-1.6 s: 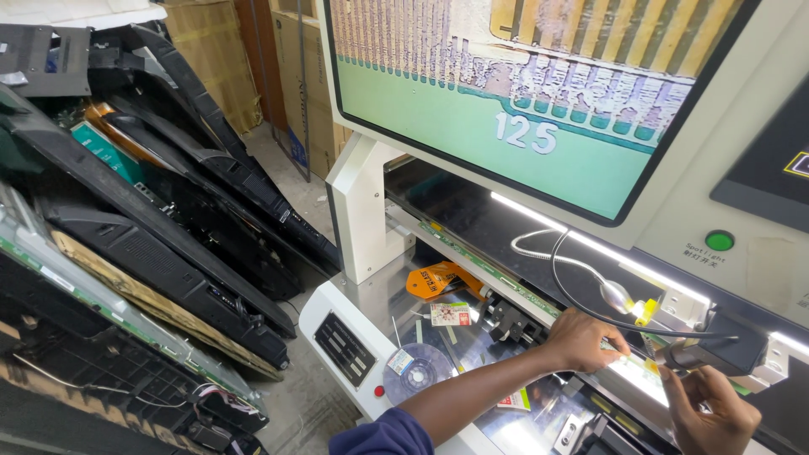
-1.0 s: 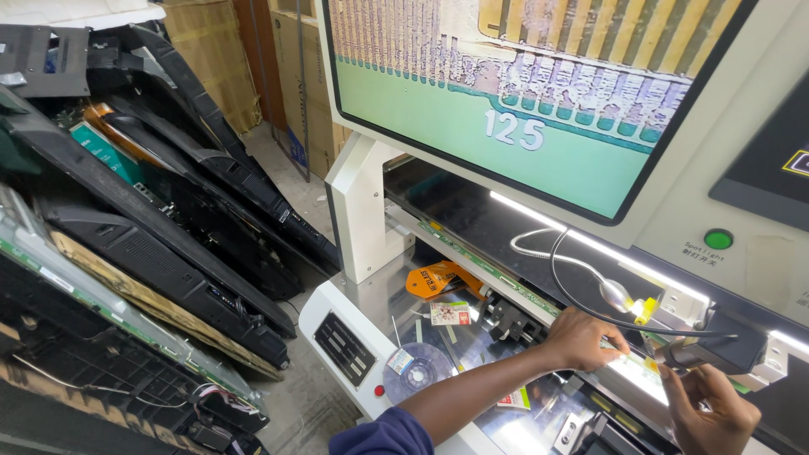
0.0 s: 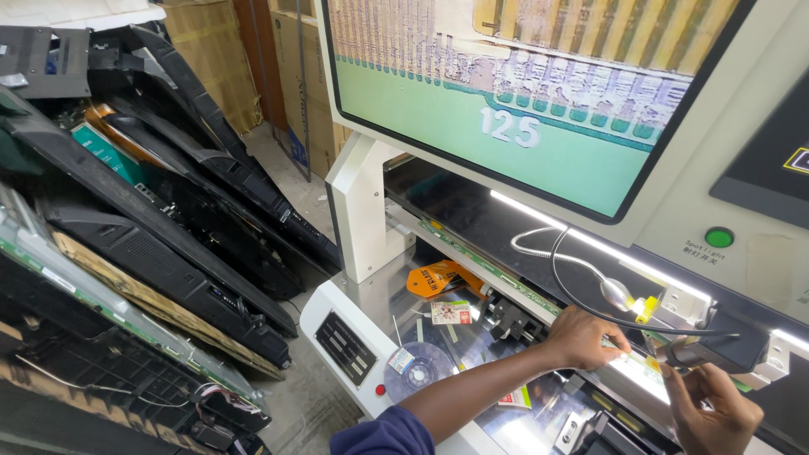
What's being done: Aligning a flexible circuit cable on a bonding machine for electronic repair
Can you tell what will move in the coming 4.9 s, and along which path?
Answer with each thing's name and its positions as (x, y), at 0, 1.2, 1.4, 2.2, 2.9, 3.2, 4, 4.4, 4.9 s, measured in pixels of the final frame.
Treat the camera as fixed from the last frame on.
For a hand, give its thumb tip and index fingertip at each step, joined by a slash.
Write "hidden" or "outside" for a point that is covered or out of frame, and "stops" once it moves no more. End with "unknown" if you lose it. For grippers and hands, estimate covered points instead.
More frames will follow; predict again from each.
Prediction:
right hand: (665, 363)/(677, 378) (666, 365)/(676, 376) (665, 363)/(677, 385) (666, 364)/(677, 383) (683, 373)/(694, 381) (695, 374)/(698, 393) (688, 372)/(698, 401) stops

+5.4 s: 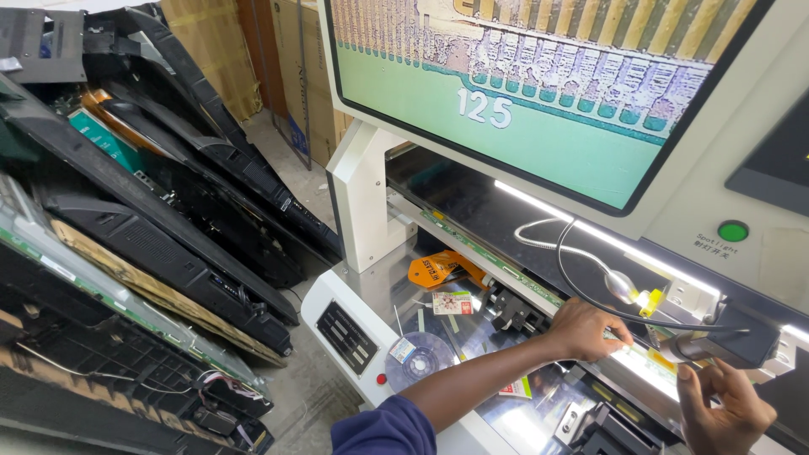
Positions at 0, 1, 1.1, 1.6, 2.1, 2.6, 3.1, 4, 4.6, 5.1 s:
black microscope camera with lens: (733, 339) (733, 339) (733, 339) (733, 339) (733, 339) (733, 339) (751, 346) (787, 380) (781, 380) (777, 375)
right hand: (688, 364)/(698, 382) (687, 363)/(702, 372) (689, 363)/(703, 371) (726, 390)/(718, 405) (792, 419)/(769, 414) (803, 417)/(776, 410) (678, 369)/(697, 398) (705, 387)/(721, 377) (701, 383)/(713, 392) (699, 383)/(711, 394)

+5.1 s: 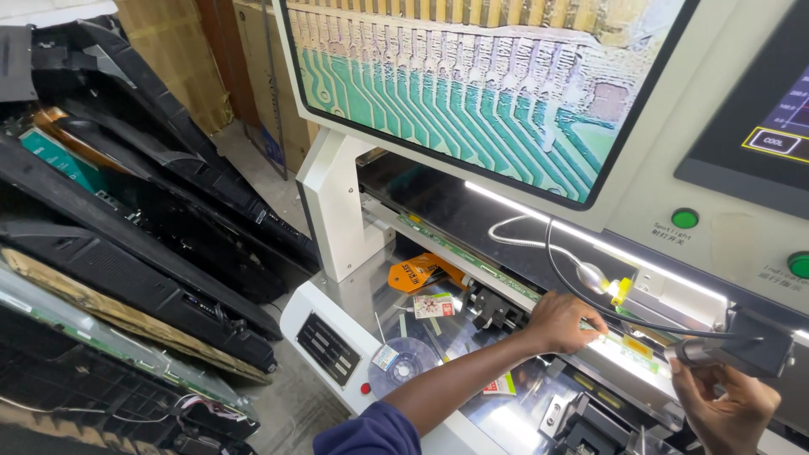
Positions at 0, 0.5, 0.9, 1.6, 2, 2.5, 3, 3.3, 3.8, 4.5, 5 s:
black microscope camera with lens: (746, 345) (746, 346) (747, 347) (748, 346) (749, 346) (783, 352) stops
small amber flexible circuit cable: (637, 346) (637, 346) (637, 346) (637, 346) (637, 346) (637, 346) (637, 346) (637, 346) (656, 356) stops
right hand: (677, 360)/(689, 370) (678, 360)/(688, 371) (678, 361)/(690, 376) (677, 361)/(687, 370) (677, 362)/(690, 380) (700, 377)/(696, 368) (762, 408)/(738, 412) (702, 396)/(709, 424) (659, 373)/(651, 360) (650, 378)/(640, 359) (650, 368)/(641, 353)

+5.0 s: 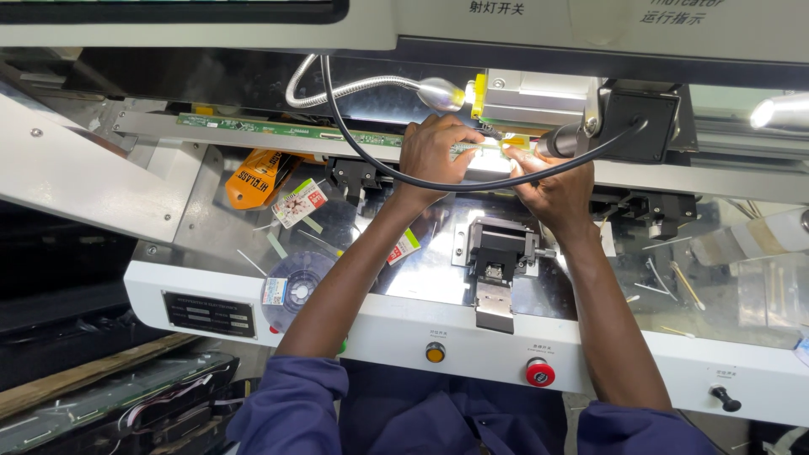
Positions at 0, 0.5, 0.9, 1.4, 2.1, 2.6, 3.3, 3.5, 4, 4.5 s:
left hand: (473, 151)/(480, 143) (478, 147)/(496, 148) stops
right hand: (512, 162)/(501, 151) (515, 162)/(502, 151) (517, 164)/(508, 154) (533, 162)/(532, 164) (555, 163)/(562, 183) (547, 162)/(554, 185) (547, 166)/(550, 174) (544, 169)/(550, 177) (536, 173)/(553, 184) (530, 170)/(551, 182)

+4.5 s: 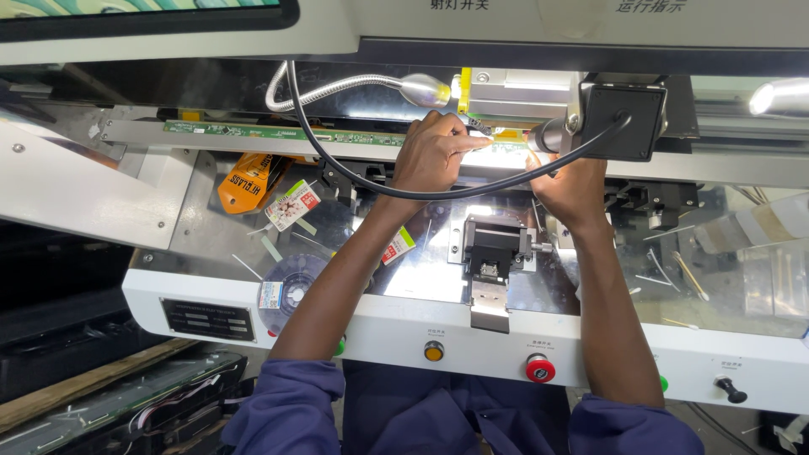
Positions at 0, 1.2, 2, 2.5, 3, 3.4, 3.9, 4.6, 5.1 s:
right hand: (526, 162)/(547, 174) (523, 159)/(544, 167) (525, 158)/(545, 155) (525, 156)/(541, 156) (528, 160)/(544, 164) (531, 159)/(543, 167) (524, 157)/(535, 157) (519, 166)/(509, 153) (528, 160)/(535, 155)

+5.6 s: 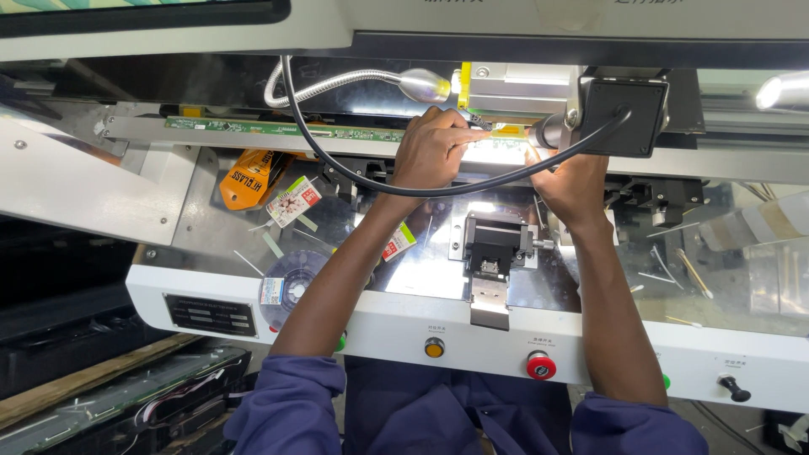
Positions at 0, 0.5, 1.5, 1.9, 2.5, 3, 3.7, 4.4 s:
left hand: (466, 142)/(485, 135) (465, 142)/(483, 135) (465, 141)/(482, 135) (452, 137)/(465, 132) (454, 140)/(482, 134) stops
right hand: (529, 158)/(542, 152) (527, 156)/(543, 149) (528, 155)/(524, 151) (577, 156)/(562, 146) stops

